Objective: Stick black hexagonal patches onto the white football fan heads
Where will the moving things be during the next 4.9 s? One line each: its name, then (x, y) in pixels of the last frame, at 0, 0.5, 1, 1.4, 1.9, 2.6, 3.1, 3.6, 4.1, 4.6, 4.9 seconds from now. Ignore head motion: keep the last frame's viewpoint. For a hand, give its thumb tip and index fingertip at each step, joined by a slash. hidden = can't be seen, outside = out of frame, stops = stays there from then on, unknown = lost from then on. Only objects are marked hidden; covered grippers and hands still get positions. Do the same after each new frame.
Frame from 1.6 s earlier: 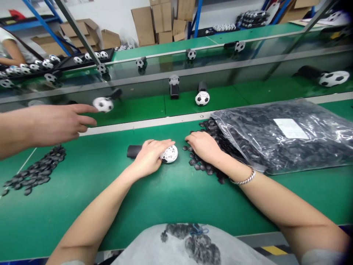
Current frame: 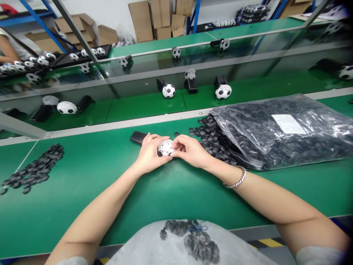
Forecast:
right hand: (172, 154)/(175, 150) (172, 148)/(172, 139) (177, 136)/(176, 136) (181, 138)/(178, 138) (173, 155)/(170, 156) (170, 154)/(173, 149) (171, 156)/(170, 156) (174, 152)/(171, 154) (169, 155)/(172, 154) (167, 154)/(173, 152) (182, 145)/(181, 139)

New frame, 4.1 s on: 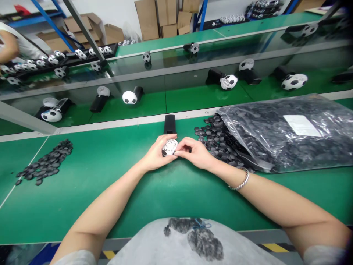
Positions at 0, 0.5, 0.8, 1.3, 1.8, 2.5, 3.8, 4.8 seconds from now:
white football fan with black handle: (170, 146) (168, 144) (161, 144) (165, 142) (168, 142) (169, 146) (157, 91) (178, 88)
white football fan with black handle: (100, 99) (100, 99) (100, 99) (100, 99) (100, 99) (100, 99) (100, 99) (149, 90)
left hand: (176, 157)/(177, 137) (174, 155)/(178, 138) (172, 156)/(173, 138) (168, 153)/(168, 138) (170, 152)/(170, 136) (172, 155)/(173, 139) (166, 104)/(158, 96) (147, 115)/(144, 106)
right hand: (175, 153)/(178, 152) (172, 152)/(178, 150) (187, 144)/(187, 138) (190, 147)/(186, 146) (182, 147)/(178, 147) (178, 151)/(178, 153) (178, 154)/(175, 151) (201, 149)/(198, 152)

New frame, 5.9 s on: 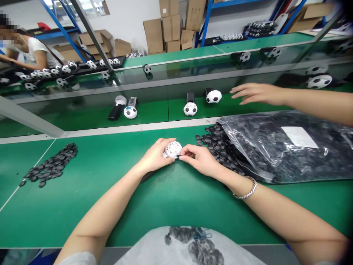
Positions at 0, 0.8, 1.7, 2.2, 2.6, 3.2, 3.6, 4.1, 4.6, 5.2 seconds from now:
white football fan with black handle: (173, 150) (178, 152) (182, 152) (178, 151) (177, 150) (178, 147) (184, 149) (182, 150) stops
left hand: (173, 159)/(175, 140) (175, 160)/(176, 141) (163, 153)/(181, 145) (170, 160)/(178, 142) (179, 161)/(177, 143) (180, 161)/(177, 144) (183, 166)/(180, 145) (178, 166)/(182, 151) (179, 166)/(182, 148) (180, 162)/(184, 151)
right hand: (181, 158)/(181, 158) (184, 152)/(187, 150) (189, 151)/(188, 149) (185, 157)/(182, 158) (180, 159)/(182, 158) (179, 159)/(183, 156) (191, 140)/(191, 138) (196, 146)/(194, 147) (184, 159)/(182, 159) (178, 161)/(183, 158)

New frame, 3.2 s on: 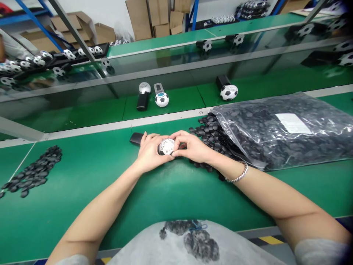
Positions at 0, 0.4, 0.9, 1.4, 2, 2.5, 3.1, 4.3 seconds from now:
left hand: (174, 157)/(170, 139) (177, 162)/(173, 140) (172, 162)/(175, 146) (173, 162)/(175, 143) (173, 158)/(177, 147) (177, 161)/(172, 141) (161, 160)/(172, 144) (172, 155)/(171, 143)
right hand: (172, 155)/(176, 152) (184, 134)/(184, 131) (190, 140)/(188, 140) (177, 155)/(176, 155) (172, 157)/(176, 153) (193, 145)/(192, 142) (180, 149)/(175, 151) (172, 152)/(172, 151)

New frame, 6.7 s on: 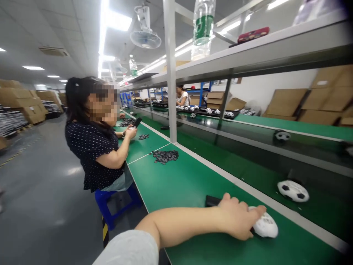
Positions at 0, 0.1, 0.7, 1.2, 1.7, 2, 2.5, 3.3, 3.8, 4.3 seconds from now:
white football fan with black handle: (261, 222) (264, 234) (294, 248) (304, 262) (305, 263) (307, 264) outside (304, 261) (302, 260) (301, 258)
left hand: (258, 238)/(264, 209) (262, 247)/(270, 216) (279, 258)/(292, 229) outside/(304, 247) outside/(305, 249) outside/(306, 250) outside/(312, 255) (268, 238)/(306, 252) outside/(303, 248) outside/(304, 254)

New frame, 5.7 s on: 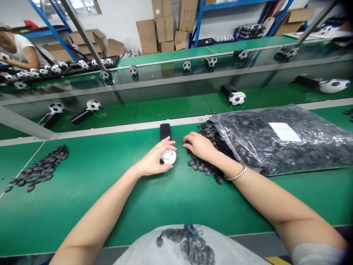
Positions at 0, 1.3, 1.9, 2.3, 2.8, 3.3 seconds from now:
white football fan with black handle: (168, 154) (169, 153) (164, 148) (168, 154) stops
left hand: (171, 166)/(177, 151) (173, 165)/(176, 139) (168, 161)/(166, 138) (169, 168)/(174, 148) stops
right hand: (184, 145)/(185, 143) (171, 162)/(172, 150) (189, 149)/(188, 148) (183, 152)/(180, 152) (173, 158)/(168, 158) (172, 158)/(170, 154)

